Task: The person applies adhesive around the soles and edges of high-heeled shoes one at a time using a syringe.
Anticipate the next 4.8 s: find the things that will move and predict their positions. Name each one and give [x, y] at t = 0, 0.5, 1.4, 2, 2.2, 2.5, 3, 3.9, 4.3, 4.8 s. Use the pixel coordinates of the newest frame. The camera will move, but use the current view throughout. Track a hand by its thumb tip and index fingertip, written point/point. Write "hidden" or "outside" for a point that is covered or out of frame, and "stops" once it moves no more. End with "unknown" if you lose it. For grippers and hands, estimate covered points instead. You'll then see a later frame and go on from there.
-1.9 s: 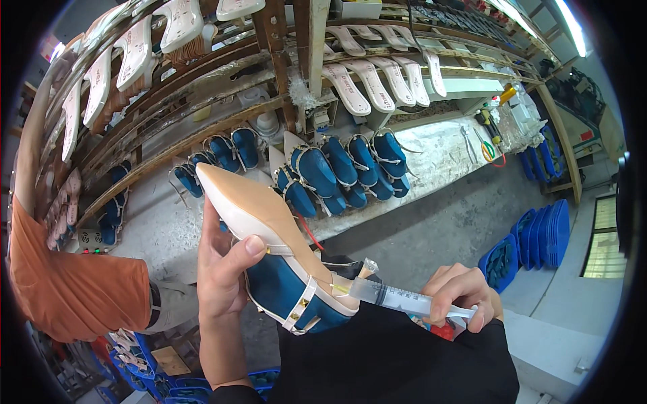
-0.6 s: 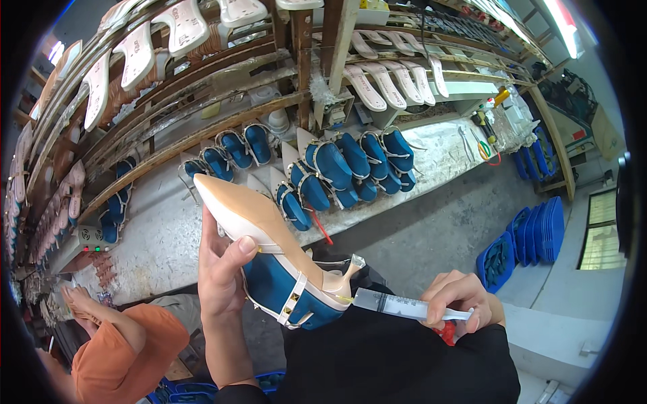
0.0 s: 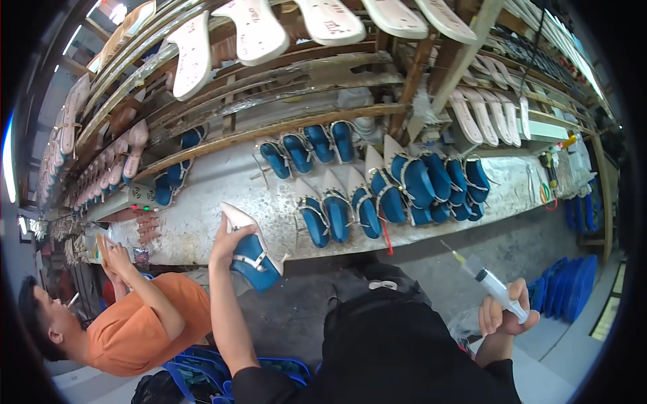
clear plastic syringe: [493, 287] [461, 280] [423, 220] [415, 201] [447, 209] [510, 206] [593, 209] [566, 220] [581, 262] [575, 262]
studded cream high heel on blue last: [251, 252] [284, 228] stops
studded cream high heel on blue last: [192, 139] [192, 139] hidden hidden [230, 179] [392, 230] [617, 220] [594, 221] [601, 219] [602, 222]
left hand: [253, 227]/[229, 208] [296, 214]/[261, 192] [196, 155]/[186, 154] [213, 156]/[204, 159] [223, 195]/[213, 203] [307, 255]/[284, 235] [507, 242]/[502, 228] [551, 247]/[544, 229] [551, 226]/[542, 215] [559, 236]/[545, 214]
right hand: [536, 315]/[512, 296] [501, 317]/[475, 287] [436, 244]/[433, 222] [405, 233]/[411, 206] [443, 243]/[442, 215] [514, 244]/[503, 215] [589, 264]/[593, 223] [559, 272]/[568, 240] [596, 298]/[587, 278] [586, 301]/[581, 279]

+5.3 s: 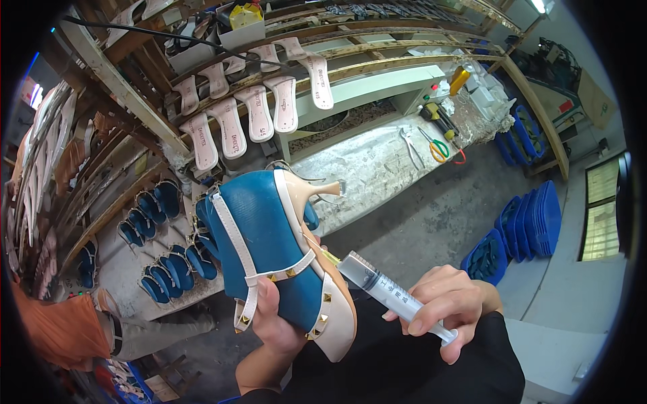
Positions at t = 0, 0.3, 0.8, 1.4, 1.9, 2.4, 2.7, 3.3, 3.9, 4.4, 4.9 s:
clear plastic syringe: [391, 295] [390, 295] [393, 296] [391, 298] [385, 298] [384, 297] [388, 297] [395, 307] [390, 314] [391, 321] [396, 323]
studded cream high heel on blue last: [283, 259] [280, 260] [278, 258] [277, 259] [273, 261] [269, 261] [267, 263] [259, 270] [248, 273] [237, 275] [232, 273]
left hand: [251, 280]/[283, 230] [252, 281]/[283, 231] [252, 280]/[280, 228] [241, 274]/[277, 228] [241, 273]/[274, 230] [238, 274]/[271, 229] [240, 279]/[270, 230] [239, 296]/[259, 243] [225, 301]/[248, 244] [216, 306]/[232, 246] [209, 308]/[221, 246]
right hand: [452, 360]/[412, 328] [447, 356]/[412, 325] [448, 356]/[416, 323] [443, 354]/[412, 324] [437, 356]/[408, 325] [443, 352]/[407, 322] [453, 346]/[413, 320] [467, 348]/[423, 326] [464, 352]/[417, 332] [466, 355]/[419, 337] [472, 354]/[423, 339]

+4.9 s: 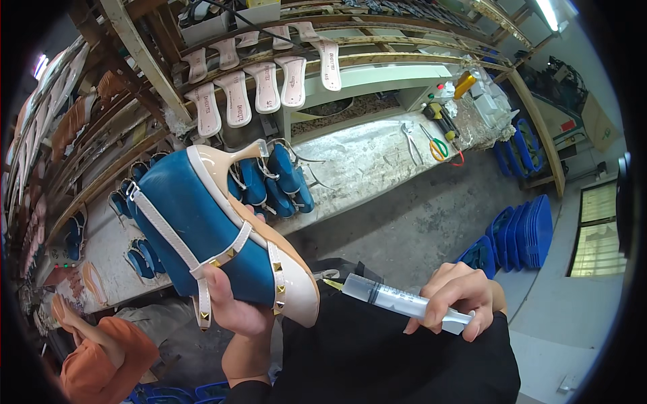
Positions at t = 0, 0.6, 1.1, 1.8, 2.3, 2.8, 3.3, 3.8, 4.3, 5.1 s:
clear plastic syringe: [397, 301] [399, 297] [402, 293] [401, 294] [401, 299] [472, 231] [395, 210] [353, 220] [332, 220] [399, 166]
studded cream high heel on blue last: [225, 236] [228, 234] [240, 223] [230, 214] [221, 211] [216, 209] [273, 218] [253, 210] [213, 209] [319, 186]
left hand: [197, 271]/[217, 208] [187, 255]/[213, 202] [194, 224]/[217, 195] [189, 202]/[204, 182] [179, 199]/[194, 184] [177, 199]/[190, 185] [234, 214]/[270, 178] [226, 221]/[258, 182] [186, 216]/[218, 180] [303, 244]/[321, 231]
right hand: [475, 338]/[425, 320] [472, 338]/[427, 318] [469, 334]/[428, 313] [470, 329]/[428, 313] [468, 330]/[428, 317] [528, 290]/[497, 255] [381, 323]/[383, 251] [324, 319]/[332, 263] [291, 316]/[305, 250] [347, 183]/[390, 159]

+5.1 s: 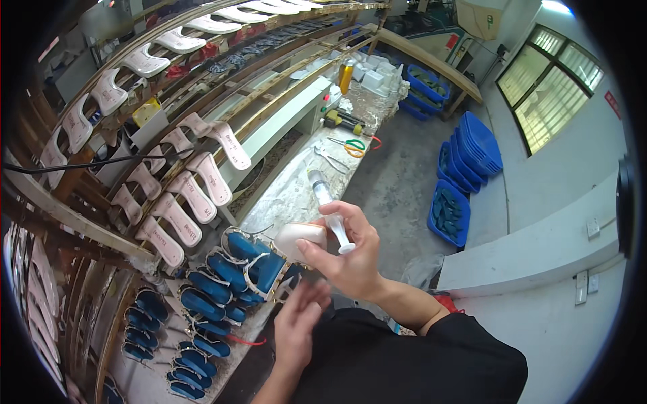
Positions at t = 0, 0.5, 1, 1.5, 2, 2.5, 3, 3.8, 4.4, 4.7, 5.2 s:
clear plastic syringe: [330, 210] [259, 248] [285, 364] [284, 386] [279, 384] [275, 386] [273, 387] [279, 384] stops
studded cream high heel on blue last: [285, 259] [240, 293] [208, 343] [208, 357] [211, 357] [217, 361] [216, 359] [211, 362] [200, 363] [197, 366] [201, 368]
left hand: [301, 301]/[306, 282] [271, 301]/[226, 278] [245, 356]/[189, 328] [242, 373]/[178, 343] [247, 374]/[176, 341] [258, 379]/[175, 339] [258, 381]/[174, 337] [251, 381]/[168, 337] [237, 383]/[157, 328] [222, 384]/[155, 324] [201, 379]/[158, 322]
right hand: [302, 245]/[320, 209] [247, 296]/[252, 257] outside/[301, 402] outside outside outside outside outside outside/[311, 402] outside outside/[310, 403]

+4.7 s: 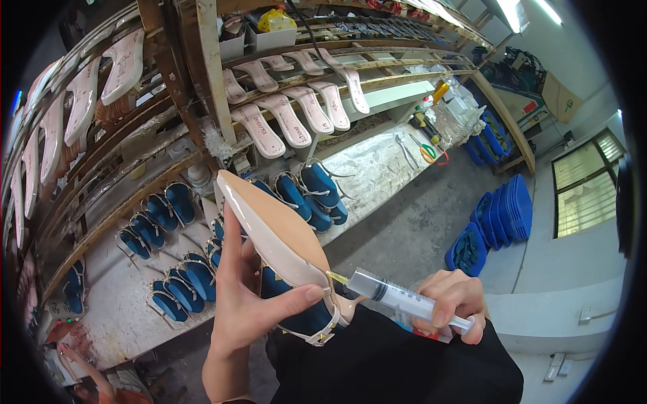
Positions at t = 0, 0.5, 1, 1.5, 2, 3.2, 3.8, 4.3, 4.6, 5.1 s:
clear plastic syringe: [402, 299] [399, 300] [396, 304] [397, 303] [406, 299] [395, 307] [399, 309] [428, 258] [381, 208] [195, 295]
studded cream high heel on blue last: [288, 261] [287, 266] [283, 266] [281, 264] [280, 265] [269, 270] [238, 277] [215, 282] [140, 333] [108, 282]
left hand: [325, 289]/[239, 194] [300, 274]/[240, 195] [280, 263]/[241, 197] [272, 254]/[236, 195] [274, 257]/[236, 196] [244, 254]/[223, 208] unknown
right hand: [484, 340]/[433, 322] [477, 340]/[429, 323] [468, 345]/[424, 326] [469, 342]/[425, 324] [487, 322]/[435, 311] [478, 326]/[424, 317] [485, 317]/[426, 318] [501, 251]/[461, 256] [440, 257]/[408, 220] [208, 364]/[224, 316]

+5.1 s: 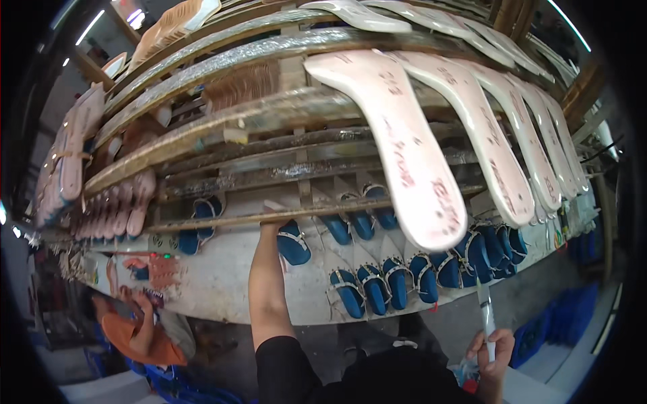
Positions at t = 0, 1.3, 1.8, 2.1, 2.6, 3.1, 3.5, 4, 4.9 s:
clear plastic syringe: [487, 316] [450, 300] [510, 303] [550, 311] [562, 325] [572, 310] [582, 345] [581, 345] [540, 212]
studded cream high heel on blue last: [289, 238] [329, 224] stops
studded cream high heel on blue last: [206, 214] [268, 241] [442, 343] [530, 313] [509, 315] [546, 324] [553, 316] [550, 307] [428, 351]
left hand: [315, 211]/[303, 205] [263, 248]/[253, 244] [405, 348]/[405, 325] [465, 336]/[464, 321] [510, 314]/[513, 305] [543, 320]/[539, 311] [563, 317]/[558, 300] [560, 310]/[554, 290] [437, 352]/[426, 334]
right hand: [488, 369]/[496, 336] [443, 353]/[453, 315] [505, 354]/[506, 326] [531, 358]/[542, 337] [533, 374]/[550, 350] [553, 358]/[567, 334] unknown

